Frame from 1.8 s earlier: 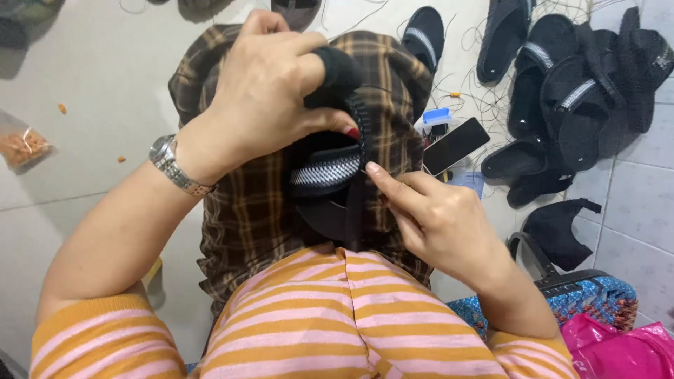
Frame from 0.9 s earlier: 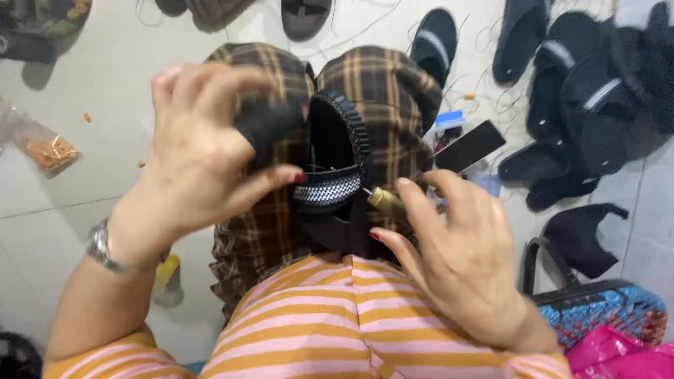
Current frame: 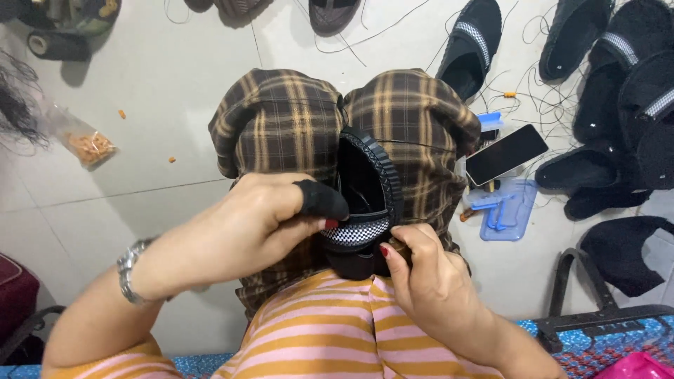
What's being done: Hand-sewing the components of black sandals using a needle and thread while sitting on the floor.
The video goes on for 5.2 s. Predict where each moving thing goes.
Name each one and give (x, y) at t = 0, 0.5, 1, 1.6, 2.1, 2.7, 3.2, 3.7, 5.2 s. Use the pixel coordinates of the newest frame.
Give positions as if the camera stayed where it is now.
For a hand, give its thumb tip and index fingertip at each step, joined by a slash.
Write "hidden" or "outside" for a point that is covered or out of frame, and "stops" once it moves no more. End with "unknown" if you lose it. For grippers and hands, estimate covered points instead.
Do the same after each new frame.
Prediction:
black sandal with patterned strap: (363, 203) (358, 204) (362, 208) (357, 208) (358, 211) (364, 216) (373, 228) (355, 223) (355, 223)
wooden-handled sewing awl: (398, 244) (394, 242) (393, 248) (393, 244) (394, 252) (425, 251) (450, 269) (468, 283) (447, 242)
black sewing thread: (358, 200) (340, 190) (357, 216) (350, 212) (358, 209) (347, 204) (408, 157) (332, 203) (390, 230)
left hand: (318, 226)/(329, 222) (249, 137)/(259, 121) (315, 241)/(340, 235) (318, 224)/(331, 212) (332, 210)/(333, 205) (316, 205)/(336, 194) (394, 249)/(400, 198) (309, 207)/(282, 147) (311, 268)/(333, 271)
right hand: (388, 249)/(401, 226) (384, 247)/(394, 224) (384, 257)/(391, 235) (386, 249)/(394, 222) (383, 255)/(393, 236) (440, 279)/(425, 239) (456, 296)/(418, 241) (416, 274)/(440, 245) (405, 228)/(411, 231)

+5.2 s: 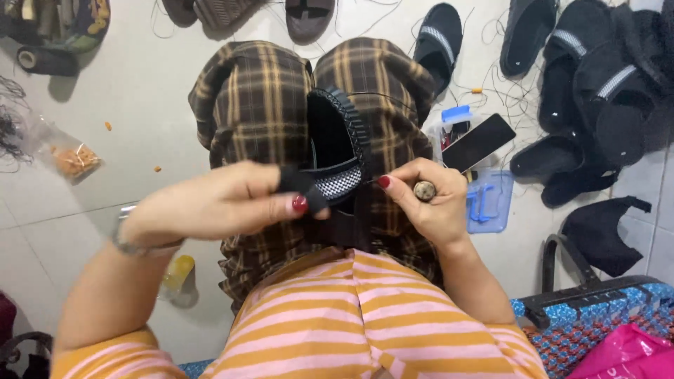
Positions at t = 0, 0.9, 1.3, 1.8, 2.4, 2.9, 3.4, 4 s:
black sandal with patterned strap: (337, 166) (337, 166) (353, 167) (347, 166) (339, 150) (352, 143) (348, 140) (349, 148)
wooden-handled sewing awl: (424, 191) (414, 187) (421, 197) (400, 185) (383, 177) (387, 179) (384, 183) (383, 188)
black sewing thread: (371, 181) (320, 152) hidden hidden hidden (344, 124) (347, 138) (350, 147)
left hand: (296, 207)/(319, 216) (270, 139)/(263, 106) (355, 172)/(325, 173) (345, 169)/(309, 169) (301, 121)/(287, 127) (301, 140)/(291, 131) (323, 143)/(312, 145) (325, 152)/(330, 149)
right hand: (385, 183)/(391, 186) (408, 201)/(378, 170) (429, 215)/(393, 168) (406, 211)/(376, 172) (387, 191)/(383, 162) (381, 192)/(386, 166) (376, 197)/(384, 170) (377, 195)/(380, 168)

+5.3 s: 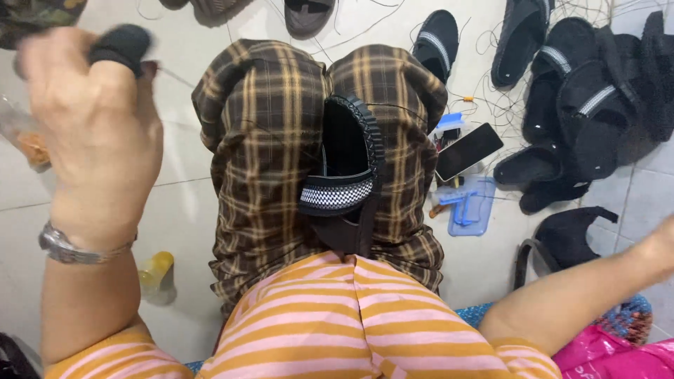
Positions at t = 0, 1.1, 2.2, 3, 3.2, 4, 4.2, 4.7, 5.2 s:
black sandal with patterned strap: (343, 174) (343, 174) (343, 174) (343, 174) (343, 174) (343, 174) (343, 174) (343, 174) (356, 155)
wooden-handled sewing awl: hidden (413, 174) (467, 161) (473, 163) (474, 177) (418, 168) (415, 165) (477, 165) (423, 196)
black sewing thread: (195, 89) (348, 166) (311, 99) (268, 64) (275, 62) (242, 62) (237, 61) (294, 71) (409, 90)
left hand: (138, 65)/(135, 48) (280, 158)/(314, 164) (223, 167)/(196, 131) (235, 158)/(214, 123) (233, 158)/(211, 121) unknown
right hand: (639, 159)/(632, 149) (378, 164)/(390, 124) (454, 155)/(496, 167) (458, 155)/(494, 166) (445, 162)/(473, 155) (412, 178)/(414, 166) (413, 171)/(412, 168) (469, 184)/(470, 156) (414, 205)/(388, 174)

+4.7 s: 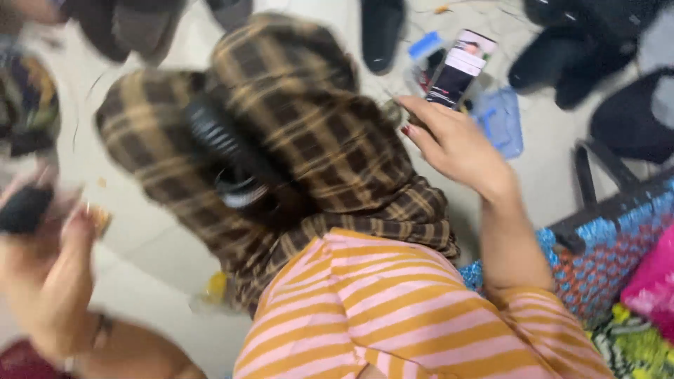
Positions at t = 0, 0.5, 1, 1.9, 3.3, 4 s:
black sandal with patterned strap: (237, 168) (236, 190) (230, 196) (250, 185) (253, 168) (247, 163)
wooden-handled sewing awl: (409, 111) (335, 192) (330, 195) (340, 202) (298, 204) (299, 200)
black sewing thread: (179, 103) (260, 92) (260, 92) hidden (220, 188) (242, 184)
left hand: (86, 221)/(44, 185) (226, 187)/(211, 130) (224, 187)/(202, 133) (252, 163)/(208, 149) (197, 224)/(185, 225) (214, 192)/(197, 206)
right hand: (409, 134)/(398, 104) (335, 202)/(288, 188) (329, 202)/(284, 189) (348, 213)/(295, 179) (295, 211)/(291, 190) (288, 207)/(288, 185)

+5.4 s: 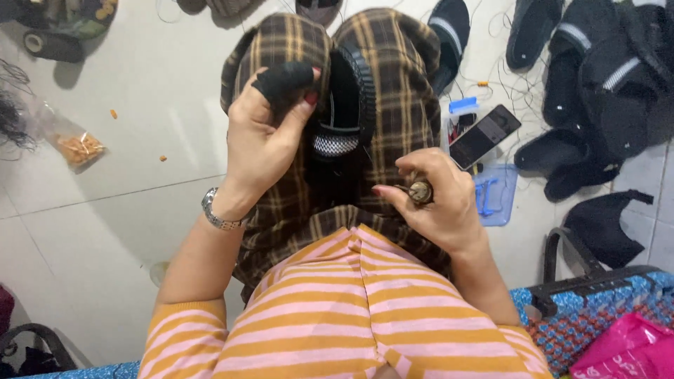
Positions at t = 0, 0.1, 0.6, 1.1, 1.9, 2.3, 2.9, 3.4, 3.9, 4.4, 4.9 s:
black sandal with patterned strap: (343, 118) (343, 118) (343, 118) (343, 118) (343, 118) (343, 118) (343, 118) (356, 126) (360, 131) (356, 126) (353, 124)
wooden-handled sewing awl: (420, 191) (414, 187) (438, 161) (387, 162) (434, 186) (429, 164) (422, 162) (421, 178) (421, 187) (399, 176) (381, 167)
black sewing thread: (363, 153) (363, 152) (366, 148) (341, 113) (343, 122) (371, 150) (342, 124) hidden hidden hidden hidden
left hand: (306, 102)/(310, 73) (308, 104)/(310, 77) (326, 115)/(330, 95) (325, 119)/(329, 102) (311, 131)/(326, 108) (308, 170)/(256, 176) (301, 90)/(323, 101) (351, 130)/(345, 77) (381, 110)/(341, 79) (382, 106)/(366, 63) (335, 107)/(325, 60)
right hand: (382, 188)/(400, 167) (374, 178)/(393, 154) (401, 180)/(410, 183) (398, 145)/(384, 129) (407, 168)/(413, 141) (389, 154)/(396, 161) (397, 167)/(396, 149) (410, 188)/(386, 155) (419, 206)/(396, 150) (399, 183)/(400, 152) (369, 171)/(385, 140)

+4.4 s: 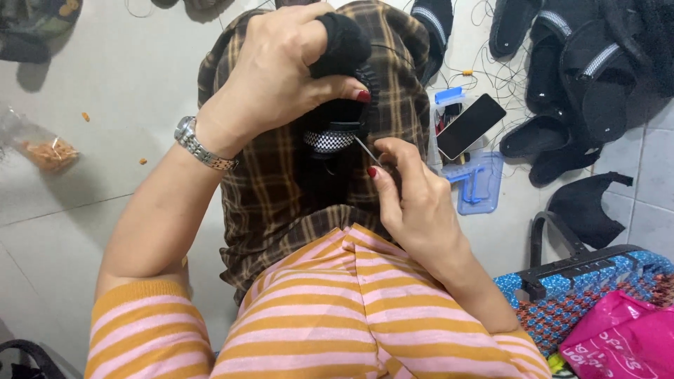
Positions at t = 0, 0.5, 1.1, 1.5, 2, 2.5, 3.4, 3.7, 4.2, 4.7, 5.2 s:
wooden-handled sewing awl: (381, 166) (363, 158) (360, 172) (384, 168) (368, 170) (387, 173) (366, 168) (365, 169) (366, 174) (444, 210) (389, 175)
black sewing thread: hidden hidden (325, 122) (323, 112) (322, 109) (347, 140) (313, 119) (322, 119) (332, 138) (377, 172) (318, 112)
left hand: (362, 97)/(344, 53) (314, 99)/(301, 50) (310, 134)/(307, 125) (303, 139)/(312, 126) (285, 107)/(294, 81) (330, 146)/(330, 133) (276, 145)/(273, 125) (278, 140)/(284, 126) (308, 144)/(308, 137) (306, 150)/(325, 131) (296, 112)/(303, 94)
right hand: (381, 173)/(381, 142) (352, 163)/(366, 131) (350, 179)/(361, 156) (386, 194)/(378, 152) (374, 195)/(368, 153) (383, 198)/(366, 140) (357, 172)/(369, 148) (355, 176)/(367, 151) (354, 181)/(364, 156) (430, 235)/(418, 188) (348, 180)/(366, 152)

